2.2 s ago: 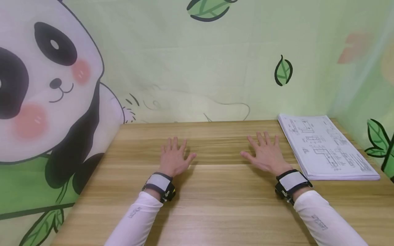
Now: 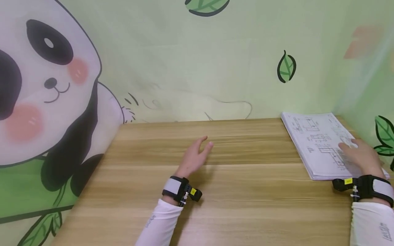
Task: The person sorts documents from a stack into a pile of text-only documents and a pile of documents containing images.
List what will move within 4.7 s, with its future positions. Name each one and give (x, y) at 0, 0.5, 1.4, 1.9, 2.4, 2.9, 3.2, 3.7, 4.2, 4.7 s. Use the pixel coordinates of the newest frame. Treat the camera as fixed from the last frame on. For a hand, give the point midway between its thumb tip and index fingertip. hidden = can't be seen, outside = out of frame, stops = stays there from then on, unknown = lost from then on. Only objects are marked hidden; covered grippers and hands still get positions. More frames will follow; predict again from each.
technical drawing sheet: (325, 143) (325, 144) (316, 142) (315, 142) (316, 141) (308, 141) (308, 141) (300, 141) (284, 136) (264, 124)
right hand: (335, 140) (334, 142) (327, 146) (325, 146) (328, 144) (325, 144) (319, 142) (312, 138) (299, 130) (271, 128)

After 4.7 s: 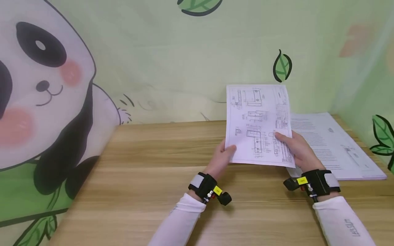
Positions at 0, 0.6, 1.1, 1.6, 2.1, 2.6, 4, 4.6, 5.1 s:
technical drawing sheet: (259, 125) (230, 129) (205, 133) (184, 140) (171, 148) (168, 152) stops
left hand: (231, 139) (198, 140) (177, 144) (158, 151) (145, 155) (142, 157) (171, 141) (202, 142) (225, 146)
right hand: (267, 128) (242, 135) (221, 140) (203, 145) (191, 149) (190, 151) (226, 139) (278, 127) (303, 130)

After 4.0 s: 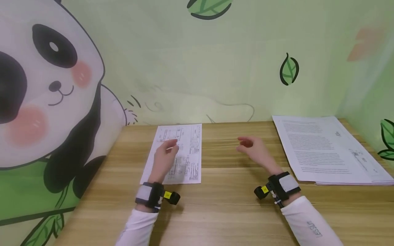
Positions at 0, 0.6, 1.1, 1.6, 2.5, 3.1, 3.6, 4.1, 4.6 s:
full-page text sheet: (316, 148) (316, 148) (316, 148) (316, 148) (310, 147) (302, 146) (297, 144) (279, 131) (255, 127)
left hand: (177, 142) (208, 144) (231, 148) (253, 154) (279, 161) (278, 160) (268, 156) (249, 147) (227, 144)
right hand: (232, 141) (284, 129) (310, 133) (322, 141) (319, 143) (313, 144) (308, 142) (291, 132) (268, 133)

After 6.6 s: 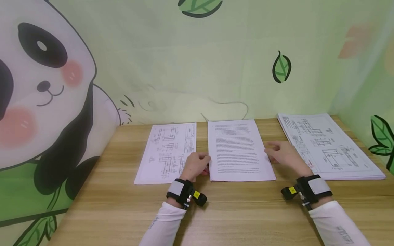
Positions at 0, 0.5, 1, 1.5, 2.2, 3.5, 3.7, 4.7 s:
technical drawing sheet: (324, 144) (324, 144) (324, 144) (324, 144) (319, 145) (302, 144) (300, 143) (278, 126)
left hand: (207, 154) (208, 147) (225, 147) (242, 151) (275, 164) (280, 156) (277, 156) (244, 144)
right hand: (259, 144) (279, 132) (312, 132) (327, 141) (325, 147) (317, 143) (316, 142) unknown

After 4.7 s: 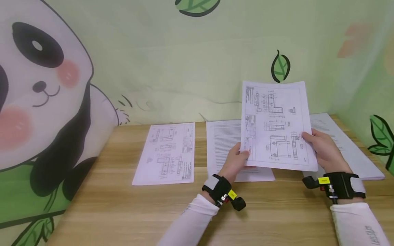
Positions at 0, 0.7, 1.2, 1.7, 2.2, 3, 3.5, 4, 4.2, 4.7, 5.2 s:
technical drawing sheet: (276, 126) (235, 129) (208, 132) (182, 135) (172, 145) (168, 153) stops
left hand: (242, 144) (206, 140) (182, 144) (157, 145) (147, 152) (145, 157) (143, 155) (144, 152) (147, 148) (166, 142) (180, 144)

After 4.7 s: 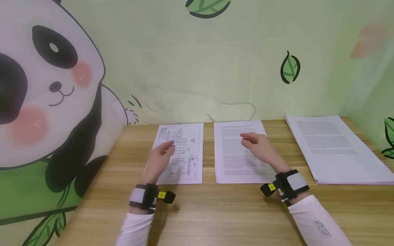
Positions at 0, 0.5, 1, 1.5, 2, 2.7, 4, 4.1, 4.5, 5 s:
partly filled text sheet: (332, 148) (332, 148) (332, 148) (332, 148) (329, 148) (318, 146) (292, 133) (286, 130) (265, 125) (249, 129)
left hand: (174, 142) (188, 145) (205, 142) (225, 142) (255, 151) (287, 162) (259, 149) (256, 148) (235, 145) (220, 145)
right hand: (235, 137) (284, 129) (317, 129) (334, 141) (336, 148) (330, 149) (306, 130) (302, 129) (278, 130) (266, 133)

